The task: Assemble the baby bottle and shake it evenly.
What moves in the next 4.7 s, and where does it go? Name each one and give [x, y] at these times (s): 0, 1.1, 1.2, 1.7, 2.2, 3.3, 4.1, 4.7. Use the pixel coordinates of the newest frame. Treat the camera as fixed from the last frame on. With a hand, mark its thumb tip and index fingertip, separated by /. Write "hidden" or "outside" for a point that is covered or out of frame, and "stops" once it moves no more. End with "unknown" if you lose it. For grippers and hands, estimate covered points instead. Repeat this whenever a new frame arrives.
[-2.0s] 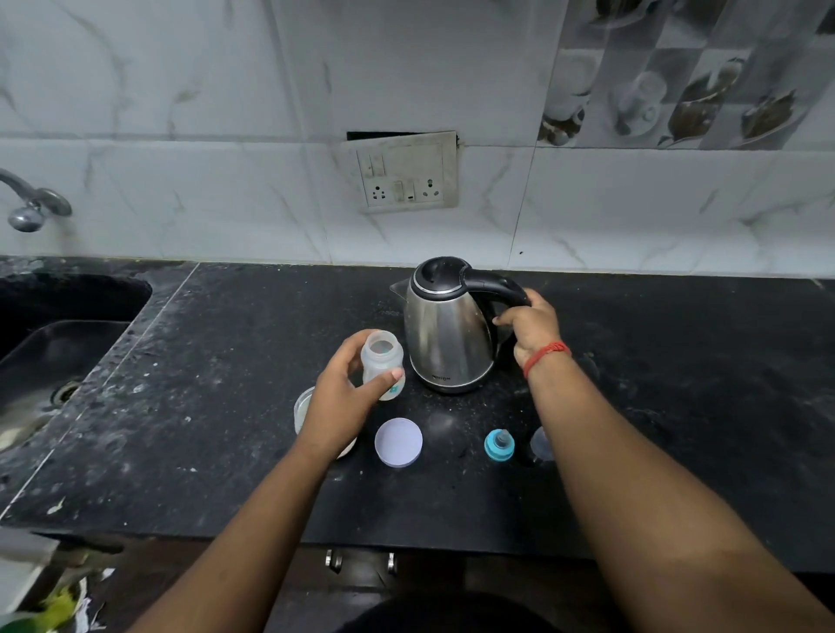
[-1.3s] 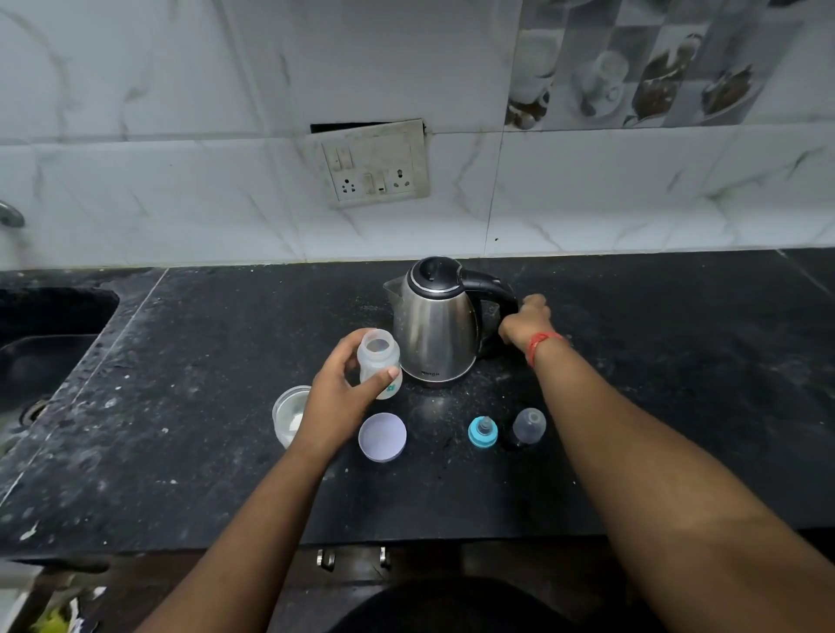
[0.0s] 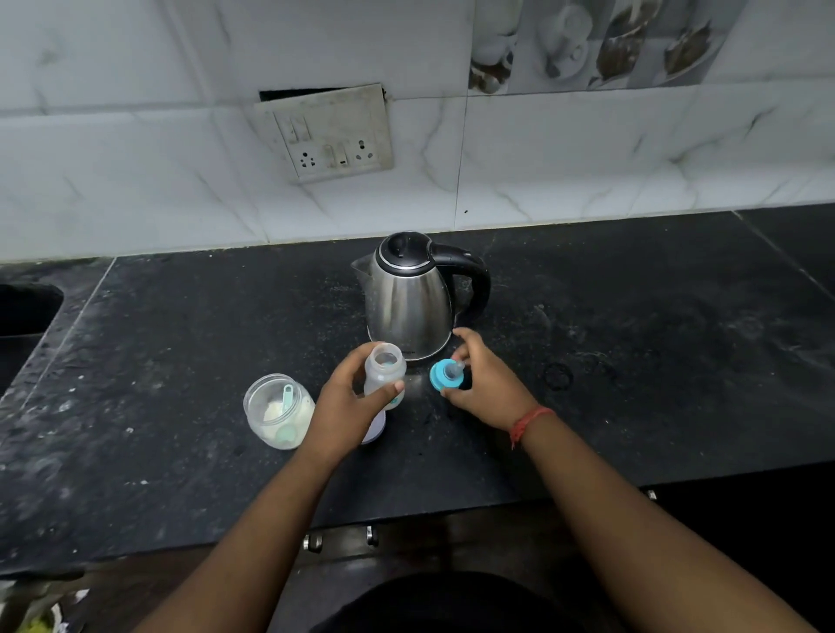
blue bottle ring with nipple: [447, 375] [396, 337] [398, 335] [392, 326] [390, 328] [392, 327] stops
left hand: [401, 385]/[391, 349] [405, 372]/[398, 332] [406, 371]/[401, 329] [406, 363]/[394, 321] [401, 362]/[393, 321] [407, 362]/[396, 319] stops
right hand: [443, 391]/[452, 329] [392, 360]/[396, 323] [386, 360]/[408, 327] [397, 345]/[398, 311] [390, 347]/[396, 314] [408, 349]/[408, 293] [388, 358]/[397, 296] [413, 350]/[406, 293]

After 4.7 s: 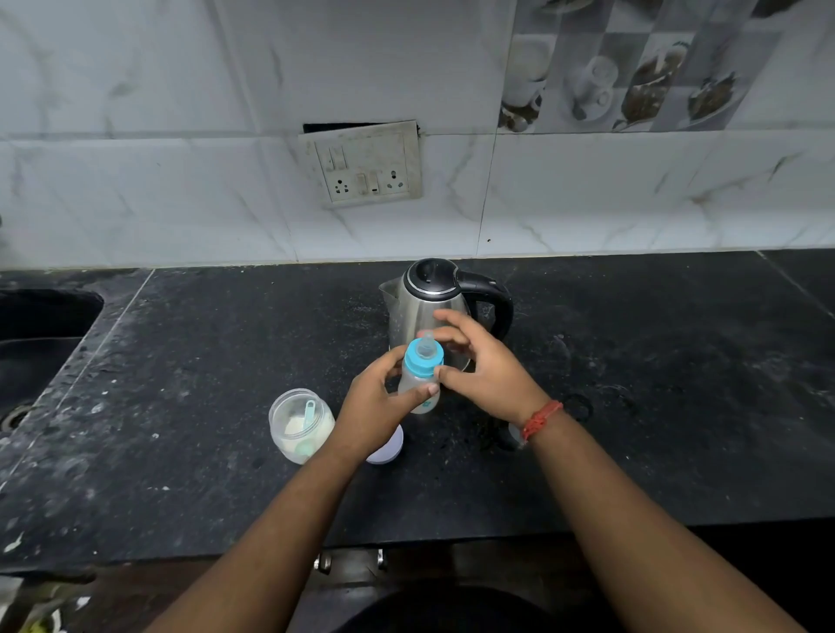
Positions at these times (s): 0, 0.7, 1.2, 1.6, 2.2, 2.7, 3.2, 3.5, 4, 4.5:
clear baby bottle: [419, 386] [426, 388] [417, 384] [432, 362] [457, 381] [432, 361] [437, 372] [426, 385] [407, 419] [411, 438]
blue bottle ring with nipple: [424, 355] [432, 354] [432, 352] [443, 320] [452, 322] [446, 318] [452, 331] [432, 347] [410, 390] [418, 410]
clear bottle cap: [514, 435] [514, 435] [514, 435] [514, 435] [514, 435] [514, 435] [514, 435] [514, 435] [525, 433] [488, 402]
left hand: [435, 387]/[425, 345] [438, 389]/[429, 345] [434, 389]/[429, 345] [437, 366]/[432, 325] [471, 379]/[476, 344] [452, 369]/[445, 322] [445, 372]/[443, 336] [442, 393]/[430, 357] [428, 424]/[403, 400] [435, 445]/[409, 413]
right hand: [438, 373]/[433, 317] [429, 374]/[438, 318] [422, 375]/[429, 326] [430, 335]/[430, 310] [426, 349]/[415, 348] [406, 327]/[419, 320] [415, 334]/[430, 330] [409, 352]/[429, 333] [524, 430]/[523, 405] [482, 380]/[484, 352]

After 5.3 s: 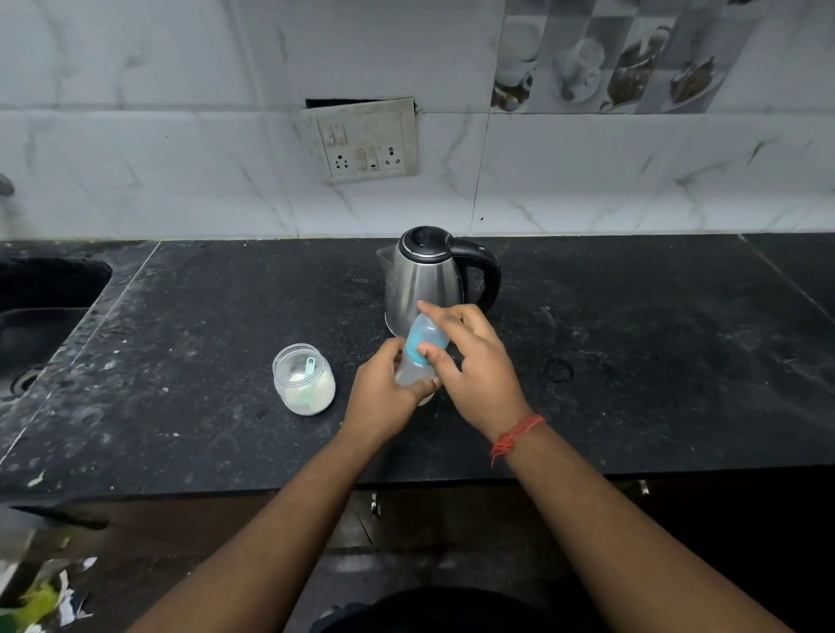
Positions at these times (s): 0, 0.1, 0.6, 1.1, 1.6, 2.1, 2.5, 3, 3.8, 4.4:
clear baby bottle: [416, 373] [417, 373] [429, 392] [445, 385] [486, 398] [491, 397] [497, 401] [510, 394] [519, 382] [535, 362]
blue bottle ring with nipple: [424, 347] [424, 344] [440, 362] [457, 357] [508, 363] [514, 365] [519, 365] [544, 370] [550, 354] [575, 353]
clear bottle cap: [428, 334] [429, 330] [449, 346] [464, 337] [516, 344] [525, 348] [531, 347] [561, 359] [569, 343] [594, 348]
left hand: [438, 378]/[421, 349] [440, 377]/[425, 348] [450, 397]/[436, 366] [456, 388]/[447, 378] [451, 473]/[426, 430] [446, 461]/[422, 424] stops
right hand: [425, 346]/[421, 303] [428, 342]/[422, 299] [439, 359]/[436, 319] [435, 384]/[468, 309] [485, 376]/[512, 330] [494, 378]/[521, 331] [501, 372]/[523, 329] [520, 372]/[544, 346] [535, 355]/[563, 326] [547, 349]/[570, 335]

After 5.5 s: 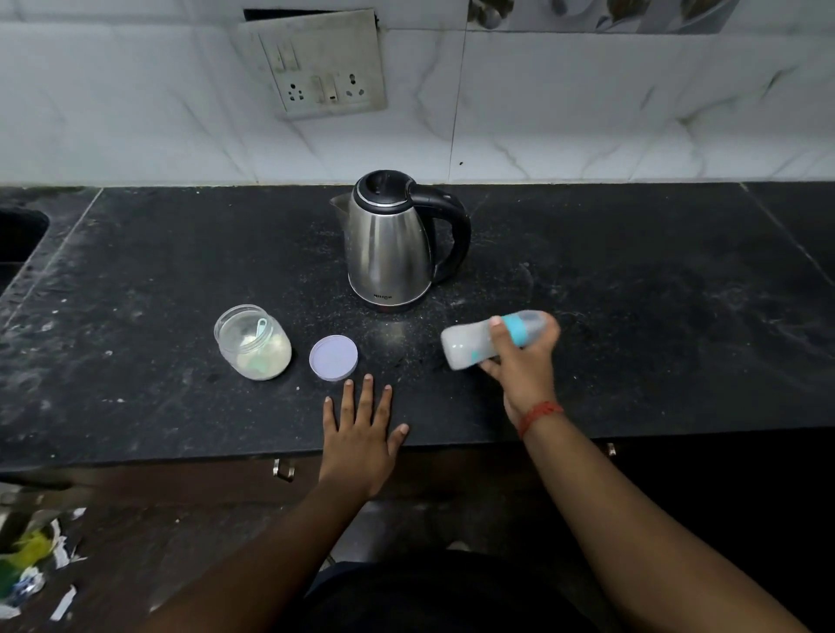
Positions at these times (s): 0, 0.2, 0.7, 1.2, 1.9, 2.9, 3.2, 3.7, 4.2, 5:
clear baby bottle: [475, 343] [478, 338] [501, 332] [490, 344] [481, 337] [471, 352] [472, 362] [485, 342] [492, 340] [466, 360]
blue bottle ring with nipple: [515, 330] [515, 320] [543, 326] [529, 331] [521, 320] [504, 324] [498, 331] [524, 325] [534, 328] [498, 335]
clear bottle cap: [531, 325] [530, 312] [559, 324] [544, 326] [536, 313] [517, 315] [510, 319] [539, 321] [549, 323] [512, 324]
right hand: [486, 326]/[516, 310] [492, 316]/[523, 300] [512, 317]/[541, 308] [505, 323]/[535, 310] [497, 316]/[523, 299] [494, 321]/[518, 302] [488, 328]/[508, 306] [502, 321]/[530, 310] [506, 321]/[537, 309] [482, 331]/[511, 309]

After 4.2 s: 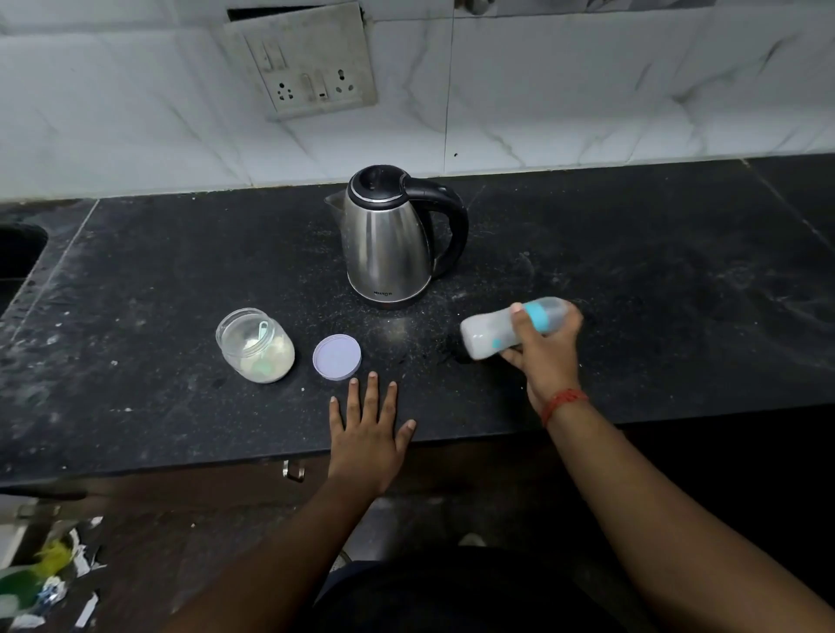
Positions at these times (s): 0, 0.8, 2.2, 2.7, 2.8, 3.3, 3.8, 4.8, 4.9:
clear baby bottle: [494, 332] [469, 353] [487, 337] [463, 370] [477, 339] [483, 339] [487, 335] [465, 345] [461, 355]
blue bottle ring with nipple: [536, 317] [501, 326] [529, 320] [486, 335] [514, 317] [522, 324] [527, 320] [498, 317] [488, 321]
clear bottle cap: [552, 312] [514, 314] [546, 315] [493, 322] [529, 309] [537, 317] [542, 315] [511, 308] [500, 309]
right hand: [508, 312]/[538, 298] [484, 322]/[513, 300] [506, 314]/[536, 301] [473, 332]/[496, 305] [492, 319]/[518, 298] [494, 320]/[519, 306] [501, 316]/[526, 304] [482, 316]/[509, 292] [475, 322]/[498, 295]

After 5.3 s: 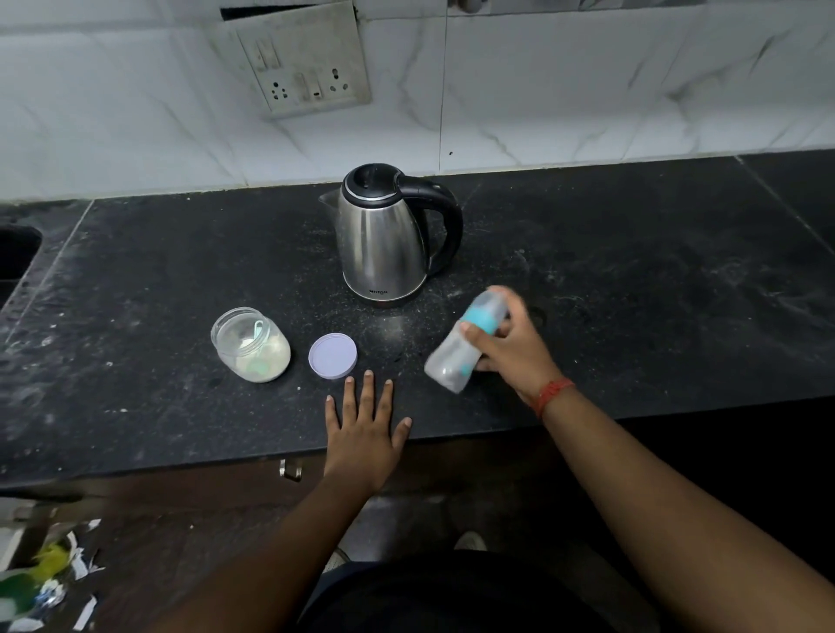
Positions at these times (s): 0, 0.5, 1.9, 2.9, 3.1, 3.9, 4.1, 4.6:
clear baby bottle: [457, 356] [456, 365] [460, 353] [456, 348] [472, 319] [448, 347] [474, 317] [435, 366]
blue bottle ring with nipple: [480, 321] [474, 328] [490, 326] [487, 316] [511, 300] [473, 310] [513, 302] [454, 328]
clear bottle cap: [489, 307] [481, 312] [503, 314] [497, 304] [525, 293] [482, 298] [529, 296] [464, 312]
right hand: [468, 318]/[494, 286] [466, 324]/[486, 293] [472, 325]/[496, 300] [467, 320]/[490, 291] [480, 302]/[505, 280] [458, 315]/[479, 284] [482, 302]/[509, 283] [439, 334]/[455, 297]

